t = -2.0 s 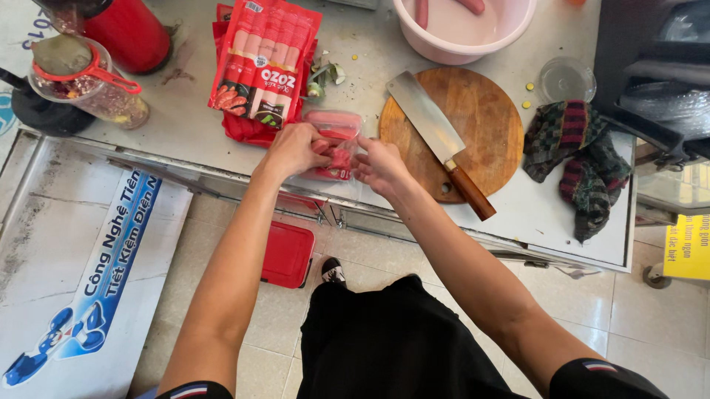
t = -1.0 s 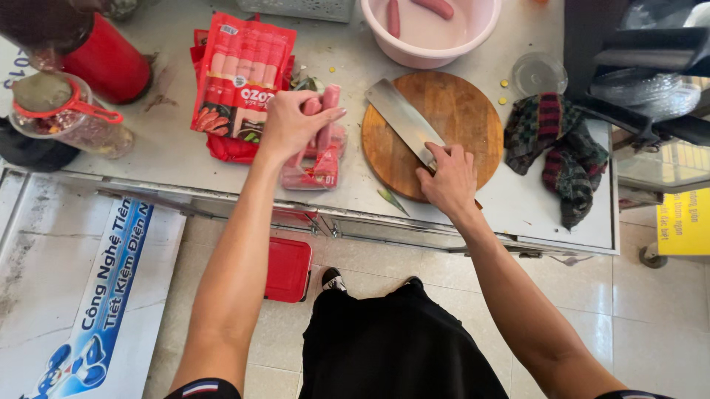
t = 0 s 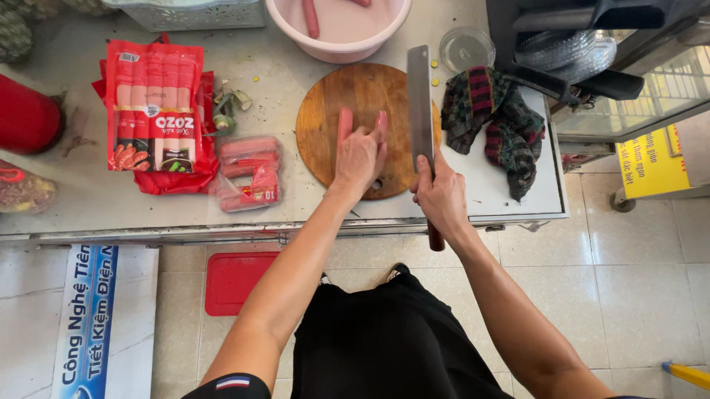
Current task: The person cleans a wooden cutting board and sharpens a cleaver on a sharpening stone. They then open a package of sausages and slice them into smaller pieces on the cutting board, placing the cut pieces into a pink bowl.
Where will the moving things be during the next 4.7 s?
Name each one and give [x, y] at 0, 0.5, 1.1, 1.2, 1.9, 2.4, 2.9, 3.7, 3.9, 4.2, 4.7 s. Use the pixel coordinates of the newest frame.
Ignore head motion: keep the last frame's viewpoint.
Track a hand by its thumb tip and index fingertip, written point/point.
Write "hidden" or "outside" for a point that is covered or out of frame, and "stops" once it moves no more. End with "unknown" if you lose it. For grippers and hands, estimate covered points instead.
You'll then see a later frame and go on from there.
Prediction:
cleaver with wooden handle: [422, 131] [396, 137] [394, 131] [391, 132] [398, 134] [402, 137] [387, 135] [384, 133] [380, 129] [411, 143] [446, 150]
pink sausage: [380, 131] [378, 128] [381, 133] [379, 132] [383, 133] [378, 131] [372, 132] [376, 125] [376, 125] [366, 138] [396, 135]
left hand: [381, 139]/[381, 121] [382, 137]/[381, 133] [380, 147]/[383, 141] [380, 148]/[383, 142] [385, 151]/[385, 147] [382, 144]/[375, 144] [376, 143]/[377, 138] [375, 152]/[377, 148] [376, 155]/[377, 152] [378, 145]/[370, 153] [403, 144]/[391, 149]
right hand: [418, 159]/[417, 155] [408, 172]/[411, 159] [404, 168]/[405, 151] [402, 169]/[405, 153] [406, 167]/[408, 162] [410, 170]/[413, 171] [401, 168]/[404, 162] [397, 167]/[399, 161] [395, 166]/[395, 163] [414, 170]/[414, 164] [449, 169]/[447, 170]

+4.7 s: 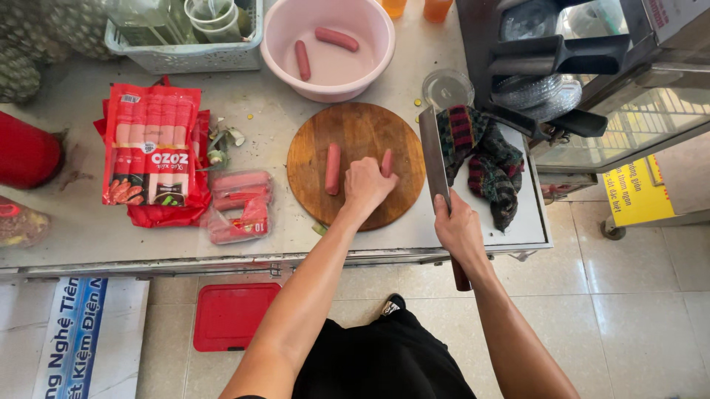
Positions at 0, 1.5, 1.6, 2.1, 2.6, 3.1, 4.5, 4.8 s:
cleaver with wooden handle: [436, 175] [372, 155] [373, 163] [369, 161] [387, 160] [377, 160] [385, 156] [397, 166]
pink sausage: [386, 164] [332, 60] stops
pink sausage: [332, 168] [358, 159] [360, 160] [362, 152] [352, 154] [357, 159] [354, 155] [336, 116]
left hand: [394, 172]/[383, 176] [363, 176]/[364, 173] [364, 173]/[363, 171] [364, 176]/[363, 173] [361, 168]/[353, 166] [362, 168]/[361, 163] [363, 167]/[348, 164] [337, 101]/[341, 131]
right hand: [438, 195]/[437, 195] [385, 192]/[385, 179] [385, 197]/[385, 181] [383, 195]/[382, 180] [397, 191]/[398, 185] [390, 194]/[391, 180] [393, 187]/[395, 179] [401, 195]/[402, 186]

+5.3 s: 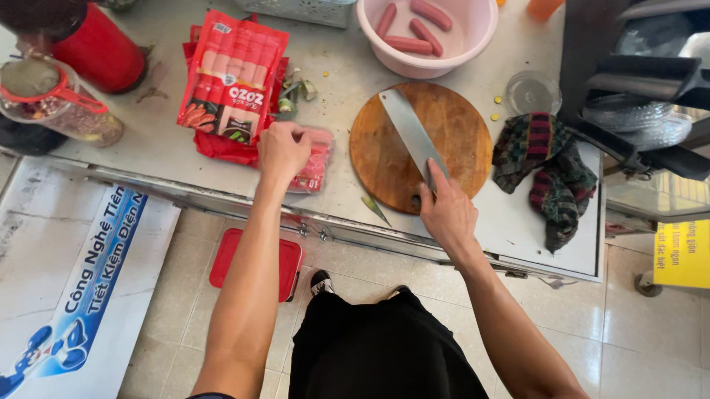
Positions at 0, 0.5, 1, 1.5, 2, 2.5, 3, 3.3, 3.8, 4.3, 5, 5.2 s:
cleaver with wooden handle: [420, 146] [408, 144] [409, 148] [409, 148] [409, 148] [409, 148] [409, 148] [409, 148] [409, 148] [416, 157] [509, 139] [516, 135]
opened clear sausage package: [309, 160] [306, 161] [306, 166] [307, 170] [305, 165] [307, 163] [312, 172] [311, 172] [309, 173] stops
pink sausage: hidden hidden hidden hidden hidden hidden hidden [306, 170] [277, 137] [374, 153] [384, 151] [385, 148]
pink sausage: hidden hidden hidden hidden hidden hidden hidden hidden [296, 140] [389, 169] stops
pink sausage: hidden hidden hidden hidden hidden hidden hidden [313, 158] [277, 122] [393, 145] [429, 150] [439, 152]
left hand: [310, 133]/[305, 134] [315, 161]/[303, 149] [302, 162]/[289, 175] [312, 176]/[308, 145] [308, 174]/[317, 148] [311, 158]/[320, 140] [314, 174]/[322, 160] [325, 170]/[319, 153] [303, 136]/[289, 113] [400, 165]/[396, 145] [413, 167]/[426, 150] [429, 163]/[436, 153]
right hand: [423, 188]/[430, 162] [410, 181]/[414, 154] [345, 171]/[344, 153] [328, 149]/[333, 145] [332, 142]/[333, 144] [331, 130]/[331, 133] [331, 133]/[331, 135] [330, 135]/[329, 137] [335, 145]/[334, 137] [430, 199]/[440, 176] [495, 196]/[514, 174] [501, 189]/[521, 164]

